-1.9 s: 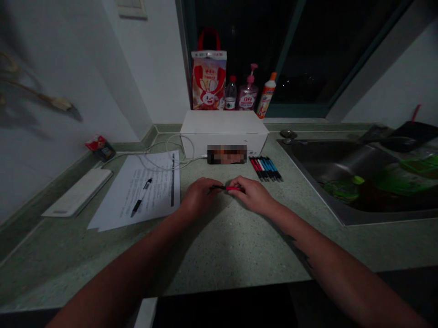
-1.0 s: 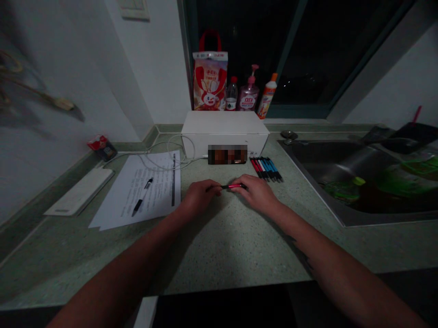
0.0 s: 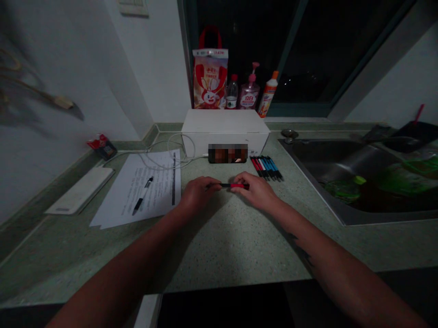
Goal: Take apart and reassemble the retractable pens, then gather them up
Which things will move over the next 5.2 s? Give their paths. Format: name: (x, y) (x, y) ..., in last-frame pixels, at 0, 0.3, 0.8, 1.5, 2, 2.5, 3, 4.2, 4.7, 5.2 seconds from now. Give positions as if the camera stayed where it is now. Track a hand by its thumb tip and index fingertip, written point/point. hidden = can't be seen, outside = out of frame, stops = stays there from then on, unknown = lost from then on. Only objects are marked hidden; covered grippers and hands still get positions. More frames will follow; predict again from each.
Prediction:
red retractable pen: (231, 185) (231, 186) (229, 186) (231, 180) (237, 182) (237, 183) hidden (257, 162) (258, 165) (258, 165)
white pen barrel with black clip: (147, 185) (147, 185) (147, 185) (147, 185) (147, 185) (147, 185) (147, 185) hidden (226, 188) (231, 180)
black pen grip section: (138, 205) (138, 205) (138, 205) (138, 205) (138, 205) (138, 205) (138, 205) hidden (217, 189) (213, 183)
left hand: (218, 186)/(221, 185) (217, 186)/(220, 187) (217, 187)/(220, 187) (217, 187)/(217, 186) (233, 203)/(228, 198) (233, 205)/(228, 198) (229, 196)/(226, 192) (168, 181)/(168, 179) (223, 192)/(225, 188) (217, 186)/(220, 185)
right hand: (231, 188)/(232, 185) (232, 188)/(232, 186) (232, 188)/(232, 194) (238, 174)/(240, 169) (238, 175)/(242, 161) (237, 176)/(240, 159) unknown

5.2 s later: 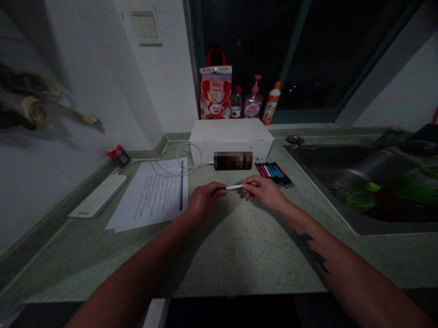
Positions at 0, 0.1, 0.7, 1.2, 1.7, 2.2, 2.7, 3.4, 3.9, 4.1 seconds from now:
white pen barrel with black clip: (237, 187) (237, 187) (239, 193) (241, 193) (239, 194) (241, 193) (252, 179) (254, 179) (237, 189) (238, 188)
black pen grip section: (220, 190) (220, 192) (222, 192) (223, 193) (224, 193) (225, 195) (219, 193) (220, 200) (230, 223) (230, 223)
thin white ink refill: hidden hidden hidden hidden hidden hidden (235, 185) (235, 198) (249, 222) (249, 222)
left hand: (223, 192)/(227, 192) (223, 190)/(227, 193) (226, 195)/(228, 193) (226, 196)/(229, 195) (226, 197)/(230, 196) (226, 196)/(228, 196) (221, 194)/(223, 195) (220, 201)/(223, 203) (229, 195)/(230, 192) (231, 199)/(235, 199)
right hand: (241, 187)/(241, 186) (241, 188)/(241, 185) (239, 188)/(238, 193) (236, 195)/(236, 194) (236, 194)/(233, 196) (237, 194)/(234, 195) (248, 180)/(246, 180) (255, 169)/(253, 171) (239, 190)/(231, 190) (236, 193)/(227, 194)

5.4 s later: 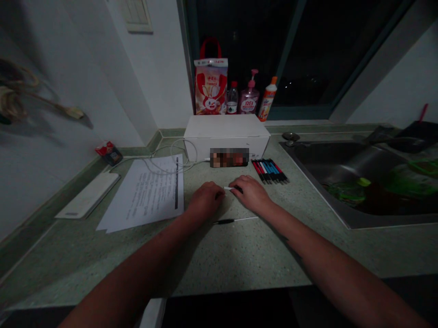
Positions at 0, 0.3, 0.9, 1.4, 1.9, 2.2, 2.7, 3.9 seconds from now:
black pen grip section: (226, 221) (226, 221) (224, 221) (221, 217) (221, 200) (221, 195) (219, 197) (213, 190)
thin white ink refill: (245, 219) (245, 219) (244, 224) (240, 217) (227, 202) hidden hidden (227, 201)
left hand: (221, 195)/(223, 196) (219, 194)/(221, 192) (230, 227)/(226, 222) (224, 220)/(220, 215) (222, 203)/(222, 201) (220, 198)/(225, 194) (221, 199)/(223, 199) (218, 193)/(219, 187)
right hand: (232, 190)/(230, 189) (233, 190)/(231, 185) (237, 184)/(234, 184) (231, 194)/(230, 197) (229, 202)/(229, 203) (232, 196)/(231, 197) (230, 199)/(228, 198) (234, 199)/(232, 196)

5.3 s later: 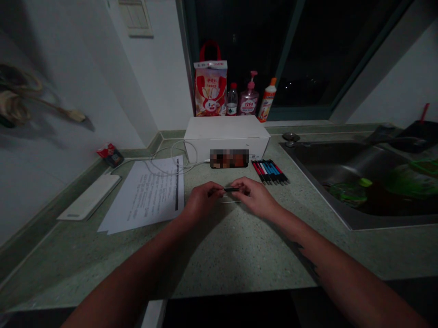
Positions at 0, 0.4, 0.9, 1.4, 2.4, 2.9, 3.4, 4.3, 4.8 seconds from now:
black pen grip section: (231, 190) (229, 192) (233, 201) (234, 208) (233, 192) (232, 190) (232, 191) (231, 193) (236, 217)
left hand: (222, 193)/(224, 194) (224, 194)/(225, 194) (213, 189)/(216, 190) (207, 195)/(213, 195) (224, 195)/(224, 194) (224, 193)/(224, 192) (223, 192)/(223, 191) (225, 199)/(227, 198) (217, 199)/(219, 199)
right hand: (232, 193)/(231, 190) (231, 194)/(228, 192) (230, 205)/(229, 202) (231, 214)/(228, 209) (233, 197)/(232, 195) (232, 194)/(231, 192) (232, 194)/(231, 192) (234, 190)/(236, 199) (241, 201)/(238, 203)

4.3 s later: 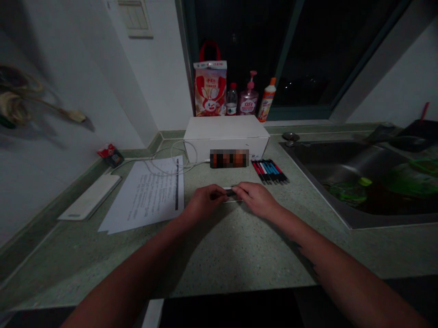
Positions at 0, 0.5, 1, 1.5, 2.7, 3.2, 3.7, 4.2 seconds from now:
white pen barrel with black clip: (229, 188) (229, 188) (229, 188) (229, 188) (228, 189) (231, 191) (246, 175) (250, 173)
black pen grip section: (231, 192) (236, 217) stops
thin white ink refill: (231, 201) (231, 201) (231, 201) (231, 201) (231, 201) (231, 201) (236, 199) (233, 186)
left hand: (225, 199)/(226, 198) (217, 198)/(219, 199) (214, 197)/(218, 201) (220, 200)/(222, 204) (214, 189)/(217, 192) (220, 189)/(220, 190) (220, 200)/(222, 199) (219, 189)/(223, 190)
right hand: (233, 190)/(236, 198) (241, 201)/(238, 203) (241, 200)/(239, 203) (238, 201)/(237, 203) (236, 192)/(233, 191) (235, 193)/(231, 193) (242, 175)/(243, 171) (249, 175)/(245, 167)

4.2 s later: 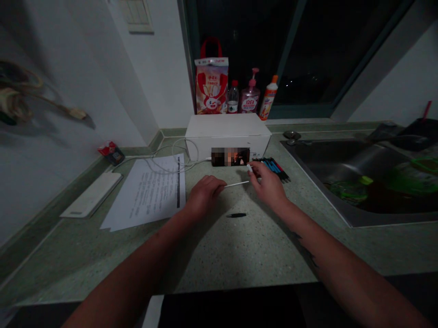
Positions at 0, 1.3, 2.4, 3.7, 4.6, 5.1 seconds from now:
white pen barrel with black clip: (252, 171) (245, 179) (240, 182) (232, 192) (234, 188) (234, 189)
black pen grip section: (238, 215) (239, 214) (215, 183) (222, 192) (226, 187) (226, 189)
thin white ink refill: (236, 184) (235, 175) (229, 180) hidden hidden hidden
left hand: (221, 187)/(225, 189) (240, 217)/(242, 213) (217, 185)/(221, 180) (223, 195)/(228, 194) (222, 186)/(220, 186) (221, 187)/(220, 188)
right hand: (250, 174)/(247, 165) (244, 180)/(236, 174) (244, 185)/(233, 180) (231, 193)/(232, 198) (232, 189)/(230, 191) (233, 189)/(230, 192)

